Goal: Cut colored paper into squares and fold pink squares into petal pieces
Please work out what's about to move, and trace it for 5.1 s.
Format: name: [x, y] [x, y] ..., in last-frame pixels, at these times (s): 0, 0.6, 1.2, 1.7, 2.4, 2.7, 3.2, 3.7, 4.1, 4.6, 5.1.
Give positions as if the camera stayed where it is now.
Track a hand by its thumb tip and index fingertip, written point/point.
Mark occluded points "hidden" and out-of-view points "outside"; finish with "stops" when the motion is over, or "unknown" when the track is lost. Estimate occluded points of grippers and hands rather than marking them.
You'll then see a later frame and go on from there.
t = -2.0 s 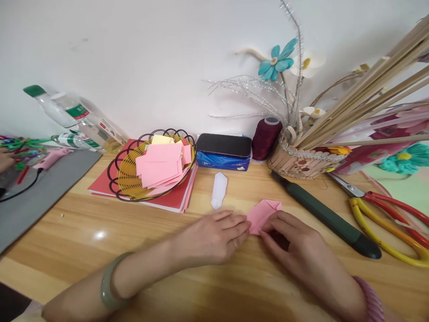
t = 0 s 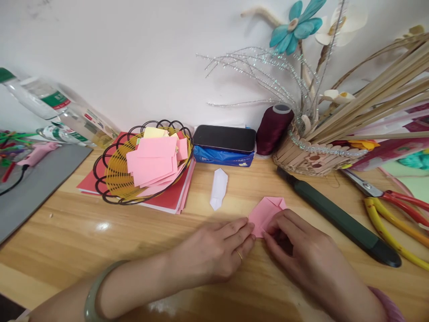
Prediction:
pink folded paper petal: [265, 215] [265, 215] [265, 215] [266, 216] [269, 217] [269, 217] [269, 220] [264, 233] [262, 228] [258, 222] [258, 222]
left hand: [243, 250]/[254, 238] [243, 246]/[255, 236] [246, 248]/[256, 237] [247, 248]/[257, 238] [247, 248]/[254, 236] [248, 249]/[257, 234] [245, 247]/[254, 238] [252, 248]/[251, 236] [243, 229]/[243, 232] [238, 220]/[232, 224] [231, 218]/[232, 217]
right hand: [269, 233]/[272, 240] [269, 233]/[269, 239] [270, 233]/[269, 237] [272, 233]/[271, 238] [289, 262]/[263, 240] [293, 266]/[265, 242] [311, 269]/[282, 240] [295, 241]/[279, 232] [291, 241]/[283, 242] [284, 227]/[289, 235] [286, 226]/[283, 226]

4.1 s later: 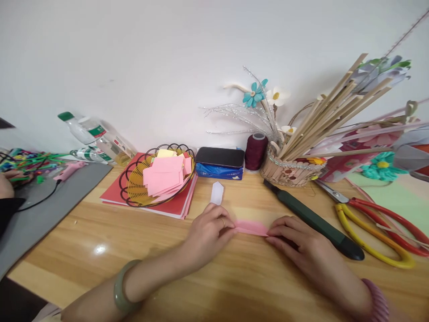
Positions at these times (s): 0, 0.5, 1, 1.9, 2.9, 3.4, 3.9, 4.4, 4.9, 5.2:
pink folded paper petal: [251, 228] [248, 225] [248, 225] [248, 225] [250, 226] [254, 229] [262, 229] [256, 248] [260, 253] [254, 245]
left hand: [236, 230]/[236, 232] [232, 223]/[227, 227] [226, 222]/[227, 221] [227, 231]/[235, 219] [238, 228]/[238, 216] [233, 222]/[239, 225] [241, 208]/[247, 200] [256, 234]/[258, 217] [259, 234]/[258, 222] [253, 225]/[250, 213]
right hand: [272, 237]/[268, 241] [267, 227]/[274, 236] [269, 226]/[269, 228] [288, 244]/[265, 226] [263, 232]/[261, 222] [260, 244]/[254, 224] [270, 236]/[263, 234] [265, 234]/[263, 234] [269, 229]/[267, 240] [273, 267]/[259, 250]

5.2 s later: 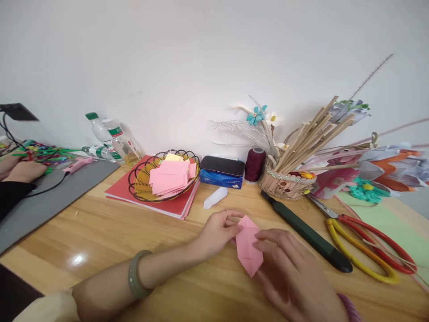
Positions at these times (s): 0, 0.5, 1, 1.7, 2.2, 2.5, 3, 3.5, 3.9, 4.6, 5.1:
pink folded paper petal: [249, 246] [248, 238] [258, 237] [253, 239] [248, 238] stops
left hand: [249, 227]/[246, 218] [241, 234]/[247, 218] [247, 253]/[242, 253] [240, 244]/[238, 247] [234, 247]/[236, 246] [233, 241]/[235, 244] [235, 243]/[235, 243] [232, 238]/[233, 241] stops
right hand: [265, 266]/[253, 249] [260, 257]/[254, 261] [262, 261]/[255, 257] [270, 248]/[267, 248] [266, 250]/[262, 253] [264, 246]/[263, 252] [263, 242]/[263, 248] stops

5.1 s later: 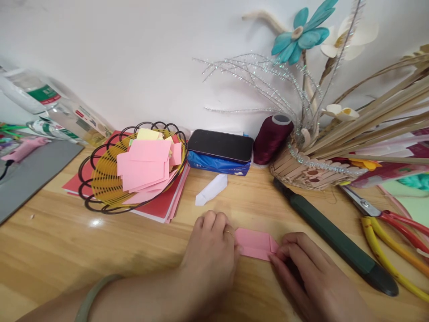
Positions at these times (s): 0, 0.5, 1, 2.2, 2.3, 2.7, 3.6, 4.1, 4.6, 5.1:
pink folded paper petal: [255, 244] [254, 243] [255, 243] [255, 244] [256, 245] [257, 249] [252, 247] [254, 251] [248, 254] [251, 248]
left hand: [234, 241]/[231, 242] [234, 240]/[229, 239] [234, 238]/[229, 238] [245, 250]/[251, 251] [251, 259]/[257, 254] [232, 269]/[242, 258] [229, 260]/[236, 254] [229, 261]/[234, 255] [238, 255]/[242, 229] [242, 254]/[247, 248]
right hand: [278, 256]/[277, 258] [278, 256]/[277, 258] [278, 256]/[277, 260] [296, 296]/[264, 267] [299, 303]/[265, 271] [304, 302]/[269, 269] [298, 303]/[265, 267] [325, 317]/[285, 271] outside [273, 262]/[259, 250]

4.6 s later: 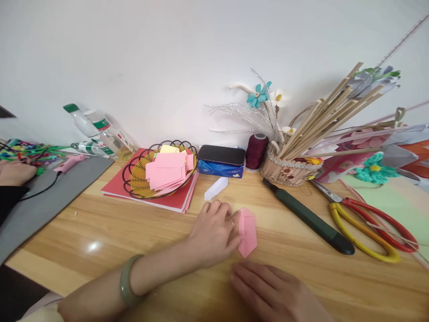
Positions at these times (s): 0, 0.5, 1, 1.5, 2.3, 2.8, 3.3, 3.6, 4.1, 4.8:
pink folded paper petal: [247, 233] [247, 225] [242, 220] stops
left hand: [239, 234]/[241, 216] [241, 227]/[244, 224] [233, 226]/[231, 227] [229, 224]/[231, 226] [228, 219]/[230, 224] [228, 218]/[226, 223] [226, 219]/[225, 222] [227, 220]/[228, 219] [228, 221]/[231, 222] [222, 232]/[233, 221]
right hand: [262, 294]/[237, 277] [263, 233]/[254, 228] [258, 225]/[250, 220] [260, 227]/[253, 225] [256, 225]/[256, 231] [256, 223]/[257, 230] [254, 223]/[258, 230] [254, 222]/[258, 228] [264, 243]/[246, 230] [268, 248]/[243, 229]

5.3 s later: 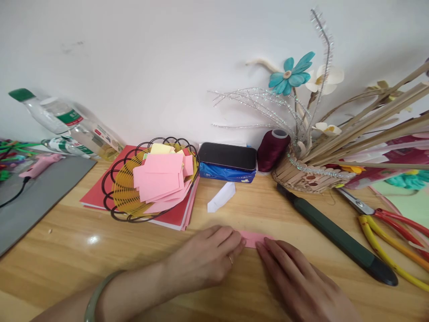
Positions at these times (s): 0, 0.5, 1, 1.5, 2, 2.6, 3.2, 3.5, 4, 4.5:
right hand: [290, 279]/[259, 250] [273, 245]/[264, 237] [272, 232]/[269, 237] [271, 233]/[271, 241] [271, 232]/[272, 242] [270, 234]/[271, 242] [254, 277]/[244, 242] [260, 285]/[249, 243] [276, 280]/[267, 234] [286, 264]/[263, 243]

